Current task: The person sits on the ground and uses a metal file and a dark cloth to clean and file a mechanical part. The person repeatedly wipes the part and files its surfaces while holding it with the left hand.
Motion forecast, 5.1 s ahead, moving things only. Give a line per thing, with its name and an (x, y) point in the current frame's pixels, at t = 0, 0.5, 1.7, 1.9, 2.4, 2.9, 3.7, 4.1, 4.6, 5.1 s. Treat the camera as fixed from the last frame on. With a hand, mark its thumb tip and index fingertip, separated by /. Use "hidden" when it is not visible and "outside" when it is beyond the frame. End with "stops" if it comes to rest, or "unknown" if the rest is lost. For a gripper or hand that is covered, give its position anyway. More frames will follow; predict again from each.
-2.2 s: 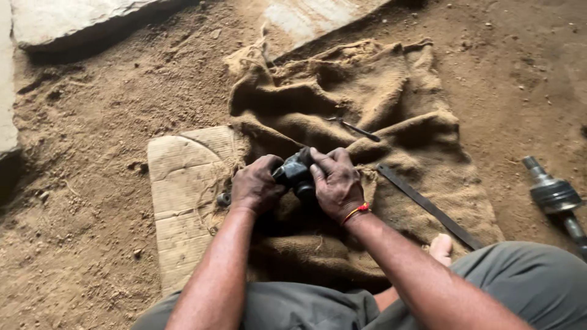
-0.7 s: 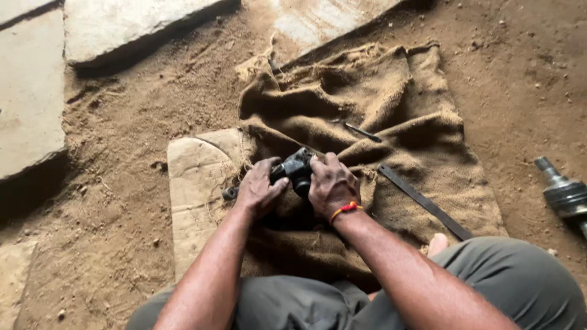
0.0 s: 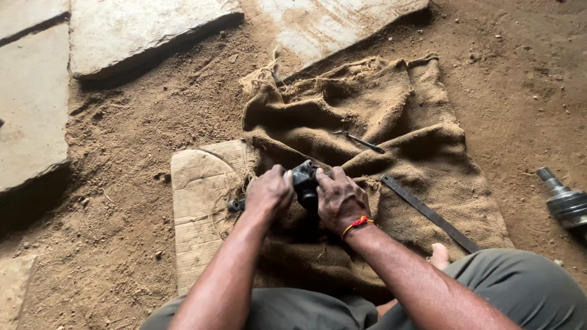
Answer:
dark cloth rag: hidden hidden hidden (326, 209) (327, 205) (328, 201) (316, 197) (331, 190) hidden hidden
left hand: (287, 171)/(280, 179) (280, 162)/(275, 166) (274, 157)/(272, 159) (273, 159)/(269, 159) (275, 160)/(271, 160) (274, 162)/(271, 163) (273, 159)/(272, 163) (275, 156)/(270, 158) stops
right hand: (320, 187)/(318, 173) (316, 187)/(313, 172) (310, 197)/(292, 182) (324, 189)/(313, 180) (318, 191)/(302, 172) (312, 167)/(307, 155) (308, 155)/(306, 155) (322, 150)/(315, 145) (333, 182)/(318, 167) (322, 172)/(316, 163)

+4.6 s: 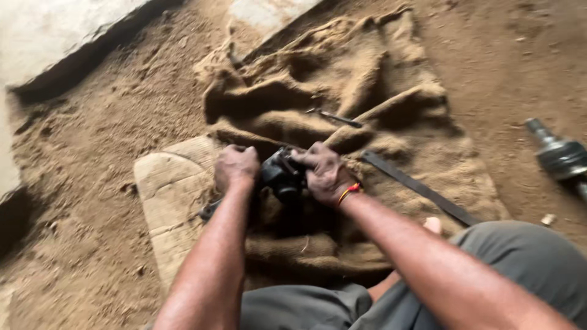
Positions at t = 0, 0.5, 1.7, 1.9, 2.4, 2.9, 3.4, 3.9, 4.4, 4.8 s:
dark cloth rag: hidden hidden (307, 203) (300, 208) (332, 218) (278, 188) (320, 189) (305, 170) (302, 152) (312, 181)
left hand: (251, 151)/(245, 153) (248, 152)/(241, 152) (243, 151)/(241, 154) (238, 154)/(238, 157) (244, 150)/(241, 153) (244, 148)/(240, 152) (244, 146)/(244, 149) (243, 150)/(242, 154) (246, 147)/(243, 153) (243, 144)/(240, 150)
right hand: (312, 170)/(294, 156) (301, 159)/(294, 150) (302, 179)/(297, 165) (302, 189)/(296, 174) (279, 209)/(268, 195) (296, 198)/(282, 189) (333, 172)/(328, 165) (286, 180)/(299, 165) (283, 153)/(298, 140) (279, 160)/(298, 147)

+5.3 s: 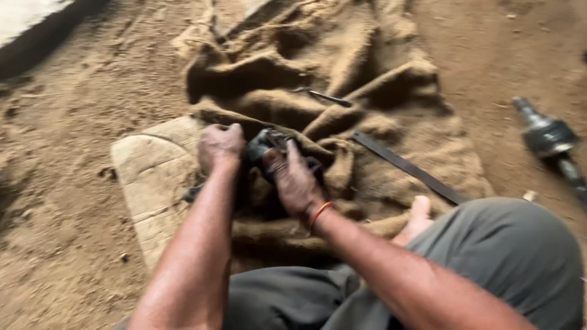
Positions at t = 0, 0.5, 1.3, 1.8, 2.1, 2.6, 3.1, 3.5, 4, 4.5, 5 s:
black metal mechanical part: (260, 147) (265, 157) (261, 156) (262, 151) (261, 152) (258, 155) (262, 152) (262, 151) (260, 155) stops
dark cloth rag: (312, 166) (278, 127) (314, 161) (320, 154) (321, 158) (318, 156) (321, 159) (303, 177) (322, 201) stops
long flat metal file blade: (410, 169) (410, 169) (410, 169) (410, 169) (410, 169) (410, 169) (410, 169) (410, 169) (409, 172) (378, 146) (376, 112)
right hand: (273, 155)/(294, 141) (282, 118)/(268, 135) (278, 149)/(278, 132) (279, 139)/(281, 124) (274, 151)/(283, 129) (270, 143)/(278, 124) (269, 153)/(283, 128) (282, 194)/(304, 182) (378, 157)/(385, 145) (342, 118)/(332, 101) (299, 139)/(299, 125)

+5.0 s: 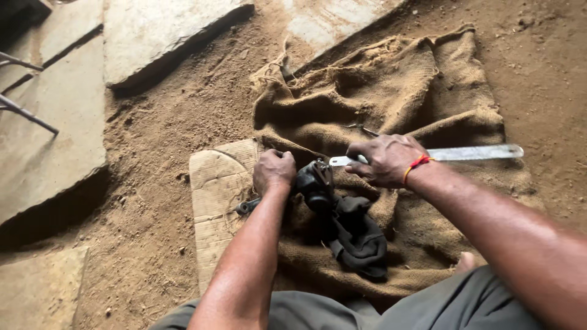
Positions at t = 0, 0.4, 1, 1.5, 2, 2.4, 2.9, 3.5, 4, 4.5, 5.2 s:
long flat metal file blade: (431, 155) (423, 140) (421, 143) (421, 142) (422, 142) (421, 140) (416, 147) (419, 136) (339, 152) (328, 157) (330, 153)
right hand: (345, 170)/(349, 156) (343, 169)/(346, 157) (341, 171)/(344, 158) (342, 171)/(346, 159) (351, 170)/(338, 160) (353, 168)/(338, 162) (334, 168)/(341, 164) (336, 160)/(338, 163) (334, 165)/(347, 158) (323, 168)/(333, 169) (333, 168)/(329, 167)

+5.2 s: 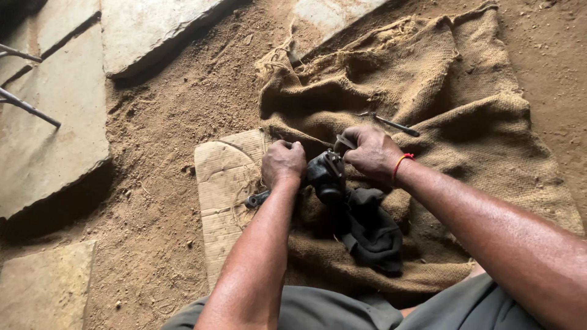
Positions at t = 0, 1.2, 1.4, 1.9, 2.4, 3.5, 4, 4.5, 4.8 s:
long flat metal file blade: (344, 142) (343, 152) (342, 154) (352, 148) (443, 120) (439, 140) (432, 119) (431, 104) (432, 108)
right hand: (345, 158)/(342, 156) (356, 178)/(344, 165) (345, 167)/(347, 156) (359, 156)/(358, 147) (368, 149)/(359, 151) (344, 154)/(351, 133) (359, 151)/(358, 156) (361, 150)/(351, 155) (361, 153)/(351, 156)

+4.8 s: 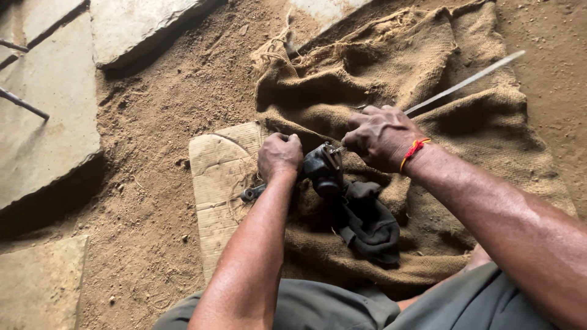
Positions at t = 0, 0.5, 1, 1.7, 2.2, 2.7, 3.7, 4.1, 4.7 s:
long flat metal file blade: (428, 102) (435, 135) (433, 109) (427, 97) (439, 122) (440, 116) (442, 105) (451, 167) (456, 172)
right hand: (357, 146)/(348, 150) (342, 152)/(348, 139) (352, 145)/(355, 150) (355, 149)/(351, 148) (345, 155)/(347, 155) (348, 147)/(337, 142) (352, 144)/(344, 143) (341, 155)/(340, 142) (335, 151)/(344, 148)

